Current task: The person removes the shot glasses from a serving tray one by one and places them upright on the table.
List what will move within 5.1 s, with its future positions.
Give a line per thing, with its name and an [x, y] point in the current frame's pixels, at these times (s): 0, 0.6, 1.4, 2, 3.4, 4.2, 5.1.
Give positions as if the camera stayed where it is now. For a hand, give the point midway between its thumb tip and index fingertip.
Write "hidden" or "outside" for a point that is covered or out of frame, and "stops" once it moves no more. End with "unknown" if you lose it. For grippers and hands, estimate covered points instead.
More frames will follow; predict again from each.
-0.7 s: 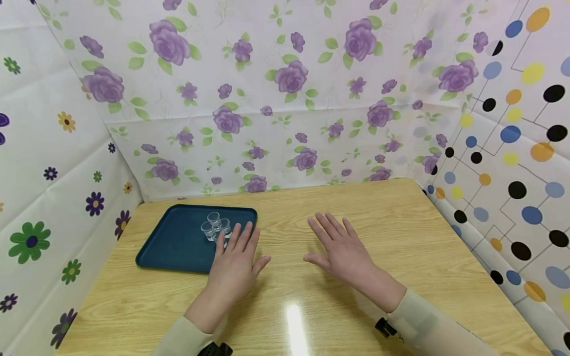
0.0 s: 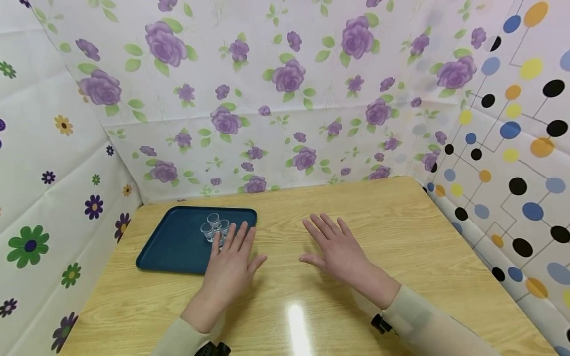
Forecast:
left hand: [257, 241] [252, 241] [239, 239] [230, 236] [203, 234] [179, 229] [168, 233]
right hand: [300, 238] [290, 238] [279, 242] [270, 246] [247, 259] [238, 269] [235, 276]

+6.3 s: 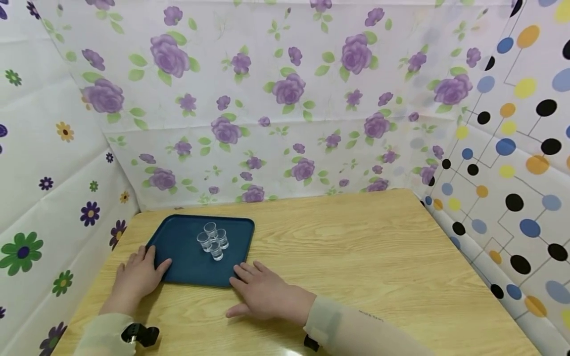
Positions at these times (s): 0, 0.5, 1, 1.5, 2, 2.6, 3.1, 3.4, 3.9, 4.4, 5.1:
dark blue serving tray: [194, 250] [200, 250] [212, 247] [223, 245] [233, 243] [250, 241] [260, 240] [265, 241] [271, 241] stops
left hand: [162, 250] [167, 252] [178, 253] [190, 255] [202, 256] [217, 257] [228, 255] [233, 256] stops
right hand: [227, 292] [236, 290] [251, 283] [264, 277] [278, 274] [294, 270] [304, 266] [310, 269] [315, 263] [314, 251] [305, 230]

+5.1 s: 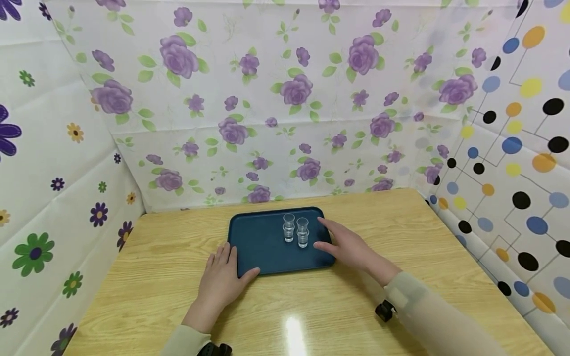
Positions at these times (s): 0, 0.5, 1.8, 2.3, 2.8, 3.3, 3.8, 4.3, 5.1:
clear shot glass: [303, 238] [303, 238] [303, 238] [302, 239] [310, 237] [321, 232] [334, 224] [341, 219] [343, 220]
right hand: [313, 229] [308, 230] [298, 235] [298, 237] [304, 235] [316, 229] [329, 219] [337, 214] [339, 216]

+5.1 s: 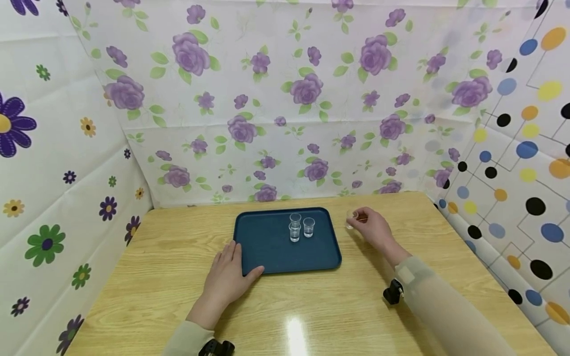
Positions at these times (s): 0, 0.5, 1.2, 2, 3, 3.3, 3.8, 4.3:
right hand: [346, 217] [346, 214] [332, 209] [307, 220] [302, 221] stops

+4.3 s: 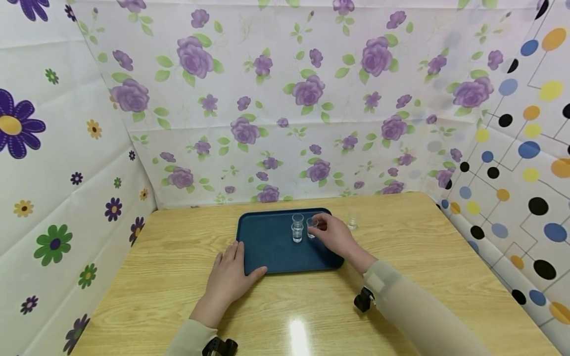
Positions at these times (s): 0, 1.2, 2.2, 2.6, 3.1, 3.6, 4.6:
clear shot glass: [312, 227] [327, 227] [352, 224] [361, 223] [370, 224] [369, 223] [365, 221]
right hand: [306, 224] [321, 223] [345, 218] [355, 218] [363, 217] stops

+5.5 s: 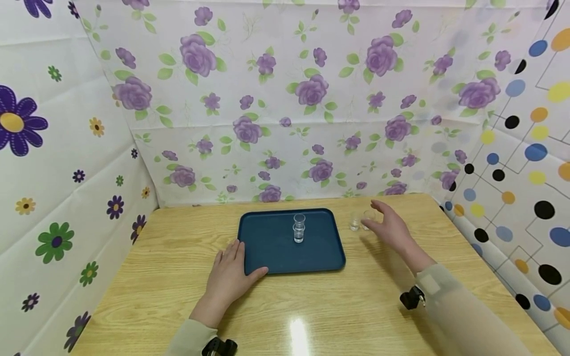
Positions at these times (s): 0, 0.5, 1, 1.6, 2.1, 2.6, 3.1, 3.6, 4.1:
right hand: [362, 208] [348, 208] [331, 210] [312, 212] [303, 223] [298, 227] stops

